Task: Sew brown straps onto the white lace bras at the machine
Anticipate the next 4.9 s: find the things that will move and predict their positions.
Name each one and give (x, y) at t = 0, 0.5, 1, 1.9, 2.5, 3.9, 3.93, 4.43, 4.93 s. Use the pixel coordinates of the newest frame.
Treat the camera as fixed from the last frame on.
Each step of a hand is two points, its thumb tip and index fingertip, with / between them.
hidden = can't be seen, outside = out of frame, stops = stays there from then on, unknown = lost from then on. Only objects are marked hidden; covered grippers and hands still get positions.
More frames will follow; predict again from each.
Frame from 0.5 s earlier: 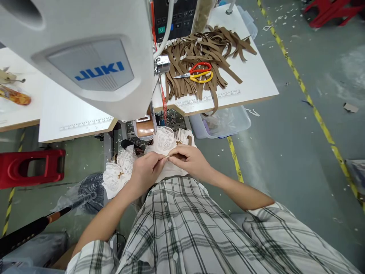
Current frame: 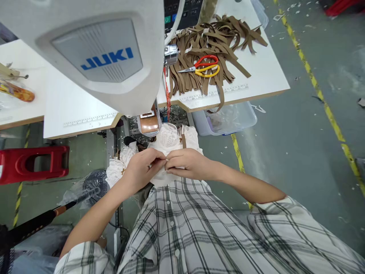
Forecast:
white lace bra: (165, 174) (165, 172) (161, 172) (169, 162) (170, 161) (159, 145) (159, 145) (161, 143) (156, 143)
brown strap: (169, 162) (164, 160) (162, 158) (173, 146) (175, 148) (156, 124) (156, 123) hidden hidden
left hand: (162, 160)/(164, 161) (161, 158)/(161, 160) (160, 155)/(160, 156) (162, 157)/(166, 154) (163, 153)/(165, 152) (139, 139)/(149, 132) (139, 139)/(149, 132) (141, 140)/(147, 129) (133, 139)/(148, 132)
right hand: (169, 170)/(167, 173) (165, 166)/(163, 168) (163, 163)/(160, 166) (169, 146)/(169, 150) (170, 154)/(168, 156) (154, 126)/(165, 127) (154, 126)/(165, 128) (155, 123)/(150, 122) (157, 128)/(149, 124)

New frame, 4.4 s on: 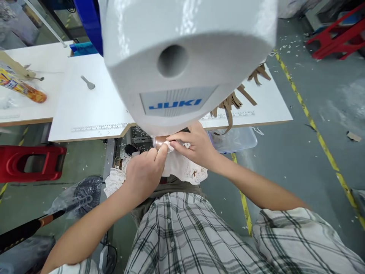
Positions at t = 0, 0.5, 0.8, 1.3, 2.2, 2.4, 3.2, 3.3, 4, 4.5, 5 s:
white lace bra: (177, 163) (172, 162) (174, 163) (178, 154) (180, 154) (181, 153) (171, 152) (170, 153) (153, 182) (168, 178) (170, 182)
brown strap: hidden hidden hidden hidden hidden hidden hidden hidden (149, 164) (163, 173) (162, 170)
left hand: (157, 157)/(164, 147) (147, 154)/(163, 149) (157, 157)/(165, 145) (160, 151)/(164, 143) (161, 150)/(165, 140) (162, 150)/(166, 140) (159, 152)/(154, 145) (161, 155)/(157, 153) (144, 166)/(141, 162) (157, 167)/(158, 174) (158, 168)/(158, 178)
right hand: (173, 142)/(168, 140) (174, 147)/(167, 143) (175, 149)/(173, 135) (174, 133)/(168, 132) (174, 133)/(166, 129) (177, 132)/(169, 129) (177, 136)/(175, 130) (179, 144)/(179, 145) (156, 161)/(151, 160) (164, 175)/(161, 171) (163, 169)/(160, 166)

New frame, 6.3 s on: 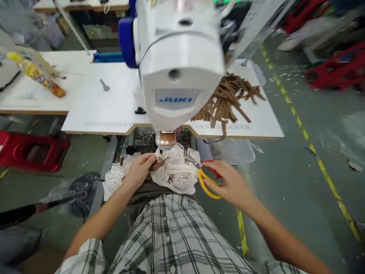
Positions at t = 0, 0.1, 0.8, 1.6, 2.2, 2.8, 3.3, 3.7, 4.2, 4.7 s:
white lace bra: (176, 172) (170, 174) (167, 173) (165, 172) (174, 169) (182, 170) (176, 151) (176, 148) stops
brown strap: (159, 164) (159, 166) (157, 169) (159, 163) (168, 159) (188, 146) hidden hidden hidden hidden
red and yellow scissors: (204, 173) (189, 181) (180, 178) (180, 176) (207, 109) (214, 112) stops
left hand: (157, 156)/(158, 162) (157, 157)/(159, 162) (158, 157)/(158, 165) (155, 156)/(156, 162) (154, 155)/(157, 155) (176, 151)/(173, 163) (165, 145)/(166, 140) stops
right hand: (205, 175)/(203, 162) (192, 185)/(189, 172) (180, 185)/(177, 171) (181, 179)/(177, 168) (204, 121)/(205, 116) (185, 150)/(178, 152) (174, 128)/(175, 128) (172, 125)/(173, 125) stops

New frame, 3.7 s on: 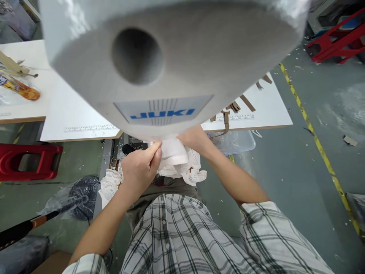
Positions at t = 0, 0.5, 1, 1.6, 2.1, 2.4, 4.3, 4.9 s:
white lace bra: (173, 156) (173, 155) (173, 154) (169, 156) (166, 157) (165, 155) (179, 202) (179, 184)
left hand: (157, 151)/(159, 143) (157, 151)/(159, 143) (157, 152)/(159, 145) (152, 152)/(156, 148) (149, 153)/(153, 148) (148, 152)/(151, 147) unknown
right hand: (167, 127)/(167, 127) (166, 126)/(166, 126) (166, 125)/(166, 125) (166, 128)/(166, 129) (166, 130)/(164, 132) (167, 127)/(168, 128) (182, 211)/(181, 212) (199, 184)/(194, 184)

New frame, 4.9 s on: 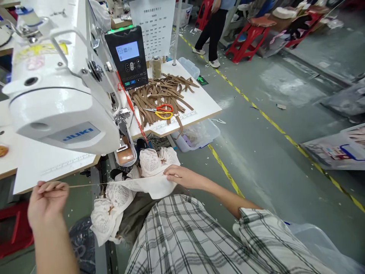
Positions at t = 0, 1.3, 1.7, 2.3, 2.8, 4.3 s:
white lace bra: (153, 183) (148, 175) (132, 179) (131, 186) (129, 183) (135, 175)
brown strap: (88, 185) (142, 159) (149, 162) (159, 166) (143, 179) (151, 172)
right hand: (168, 177)/(166, 180) (150, 160)/(149, 163) (140, 176)/(141, 176) (156, 174)/(154, 171) (142, 179)/(138, 180) (152, 174)/(150, 171)

